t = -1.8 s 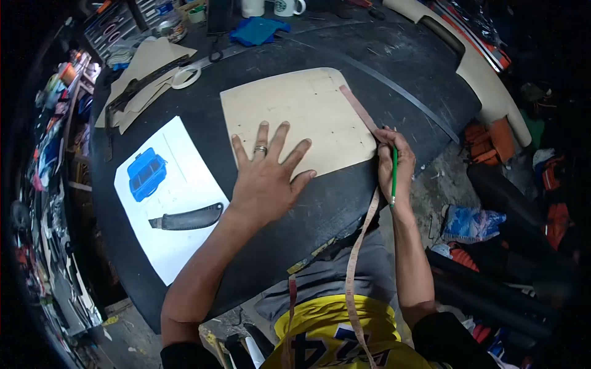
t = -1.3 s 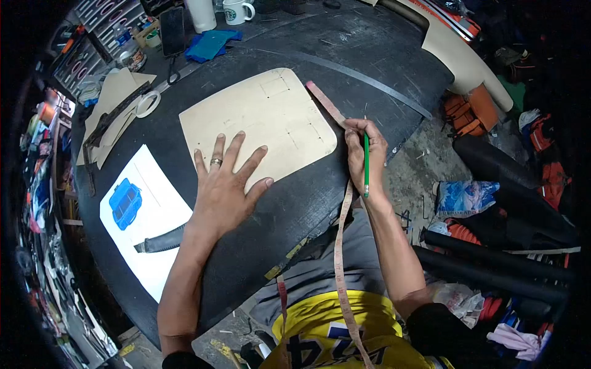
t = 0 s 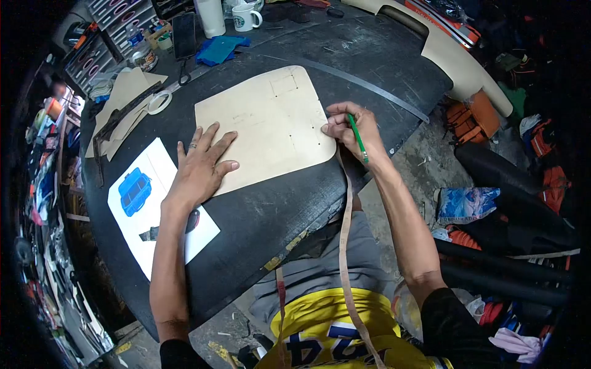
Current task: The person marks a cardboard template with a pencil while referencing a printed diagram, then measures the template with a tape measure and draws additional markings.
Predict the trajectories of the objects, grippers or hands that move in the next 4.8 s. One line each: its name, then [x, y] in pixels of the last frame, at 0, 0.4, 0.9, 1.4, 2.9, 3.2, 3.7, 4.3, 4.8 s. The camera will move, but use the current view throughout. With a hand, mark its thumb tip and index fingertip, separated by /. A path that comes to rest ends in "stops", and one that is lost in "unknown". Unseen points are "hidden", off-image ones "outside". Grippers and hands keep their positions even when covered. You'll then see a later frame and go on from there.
tan cardboard template: [266, 127] [267, 124] [261, 123] [264, 123] [280, 138] [280, 137] [275, 130] [270, 121] [285, 124]
green pencil: [356, 135] [356, 133] [346, 117] [352, 118] [375, 186] [371, 180] [326, 214] [390, 168] [336, 188]
pink tape measure: [344, 238] [334, 239] [336, 232] [339, 240] [317, 283] stops
left hand: [239, 162]/[232, 137] [229, 156]/[230, 138] [231, 162]/[240, 145] [303, 200]/[289, 170] [247, 205]/[231, 168] stops
right hand: [327, 127]/[329, 111] [320, 132]/[322, 115] [312, 118]/[317, 104] [316, 118]/[323, 111] [341, 152]/[347, 149] [330, 143]/[341, 132] [274, 179]/[302, 138] [351, 126]/[320, 102] [303, 162]/[307, 149]

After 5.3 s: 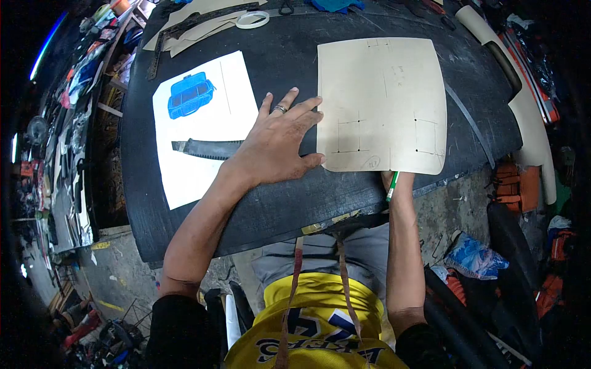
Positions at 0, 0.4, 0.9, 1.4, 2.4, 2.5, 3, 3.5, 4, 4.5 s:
green pencil: [392, 184] [393, 185] [395, 185] [395, 185] [396, 186] [395, 186] [396, 186] [401, 187] [409, 184] [409, 182]

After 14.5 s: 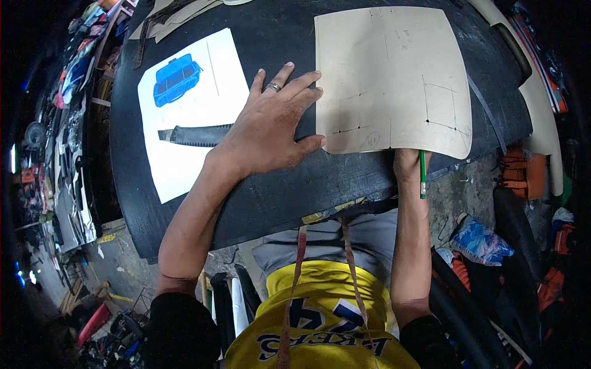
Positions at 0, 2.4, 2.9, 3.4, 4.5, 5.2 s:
tan cardboard template: [392, 78] [392, 78] [391, 78] [394, 80] [381, 83] [390, 92]
green pencil: [423, 171] [423, 171] [423, 170] [436, 173] [472, 121] [478, 207]
right hand: [393, 125]/[398, 115] [399, 125]/[399, 112] [391, 125]/[398, 114] [409, 126]/[408, 106] [442, 75]/[451, 68] [453, 156]/[448, 150]

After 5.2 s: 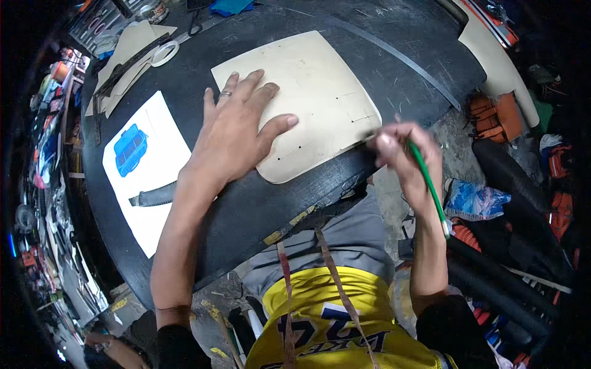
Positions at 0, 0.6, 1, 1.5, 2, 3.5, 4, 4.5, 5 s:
tan cardboard template: [300, 103] [289, 106] [262, 113] [260, 112] [261, 114] [262, 104] stops
green pencil: [426, 180] [399, 237] [396, 196] [384, 129] [375, 108] [360, 76] stops
pink tape measure: [333, 273] [388, 280] [455, 244] [370, 232] [385, 223] [388, 174] stops
left hand: [290, 124]/[270, 89] [317, 77]/[295, 49] [291, 80]/[277, 56] [275, 64]/[270, 50] [254, 53]/[256, 47] [331, 103]/[319, 82] stops
right hand: [378, 140]/[376, 135] [376, 228]/[381, 227] [471, 180]/[467, 180] [372, 105]/[368, 91] [347, 86]/[346, 82] [337, 59]/[341, 59] stops

